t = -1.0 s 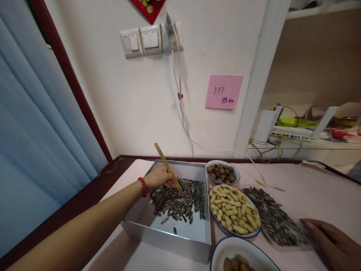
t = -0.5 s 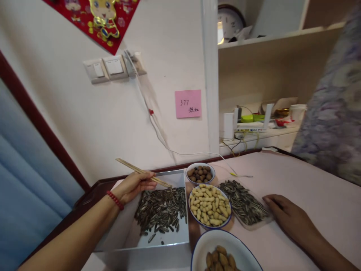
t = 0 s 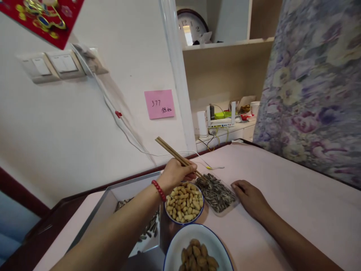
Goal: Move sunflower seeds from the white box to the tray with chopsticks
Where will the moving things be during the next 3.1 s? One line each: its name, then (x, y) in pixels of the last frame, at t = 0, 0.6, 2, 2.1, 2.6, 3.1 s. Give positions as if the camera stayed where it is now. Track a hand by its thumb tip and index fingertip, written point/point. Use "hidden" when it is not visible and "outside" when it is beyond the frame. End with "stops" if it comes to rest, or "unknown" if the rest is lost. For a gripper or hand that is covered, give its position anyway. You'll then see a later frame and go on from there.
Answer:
wooden chopsticks: (181, 159) (118, 168) (133, 187) (133, 187) (138, 188) (139, 192)
left hand: (199, 166)/(198, 168) (140, 171)/(142, 172) (146, 194)/(147, 196) (146, 194)/(147, 196) (147, 196)/(150, 197) (147, 198)/(150, 198)

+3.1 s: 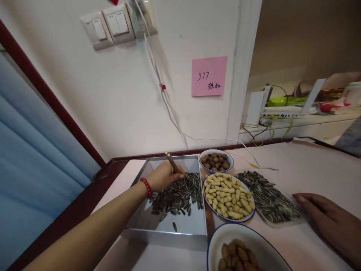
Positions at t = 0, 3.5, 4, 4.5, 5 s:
wooden chopsticks: (175, 168) (175, 164) (173, 162) (161, 153) (224, 144)
sunflower seed: hidden hidden hidden (189, 167) (274, 174)
left hand: (183, 176)/(185, 177) (187, 171)/(187, 171) (184, 166)/(185, 168) (173, 154)/(174, 154) (243, 150)/(243, 151)

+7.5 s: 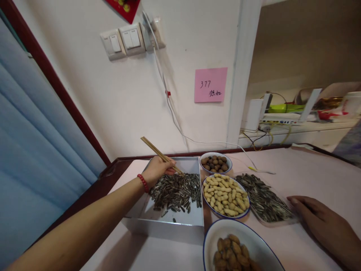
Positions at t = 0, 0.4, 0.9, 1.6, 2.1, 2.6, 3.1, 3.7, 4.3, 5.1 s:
wooden chopsticks: (162, 157) (196, 142) (223, 145) (161, 163) (167, 167) (164, 165) (165, 151) (226, 150) (166, 164) (176, 171)
sunflower seed: hidden (235, 169) (261, 180) hidden hidden hidden hidden hidden hidden hidden
left hand: (178, 163)/(176, 163) (219, 151)/(218, 152) (253, 159)/(249, 162) (176, 174)/(175, 175) (180, 178)/(180, 179) (178, 174)/(177, 175) (182, 157)/(182, 157) (252, 162)/(250, 165) (182, 175)/(182, 175) (187, 181)/(188, 181)

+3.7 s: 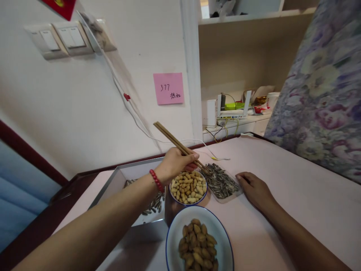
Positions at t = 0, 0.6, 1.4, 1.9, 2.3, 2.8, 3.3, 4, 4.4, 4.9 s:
wooden chopsticks: (182, 148) (127, 172) (144, 177) (137, 175) (125, 159) (179, 148) (129, 167) (140, 176) (144, 178) (150, 177)
sunflower seed: hidden hidden hidden hidden (162, 177) (207, 172) hidden hidden hidden hidden
left hand: (200, 156)/(201, 159) (145, 180)/(146, 180) (154, 185)/(156, 184) (151, 180)/(151, 182) (146, 163)/(147, 164) (197, 155)/(198, 158) (147, 173)/(148, 173) (152, 187)/(156, 184) (156, 190)/(159, 188) (157, 190)/(161, 188)

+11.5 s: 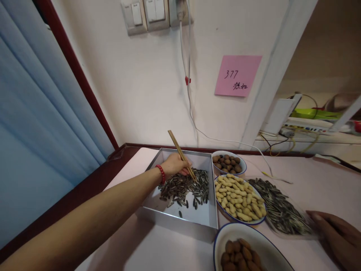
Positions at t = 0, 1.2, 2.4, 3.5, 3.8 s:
wooden chopsticks: (182, 156) (191, 125) (191, 155) stops
left hand: (194, 164)/(192, 166) (216, 136)/(213, 138) (200, 167)/(200, 168) stops

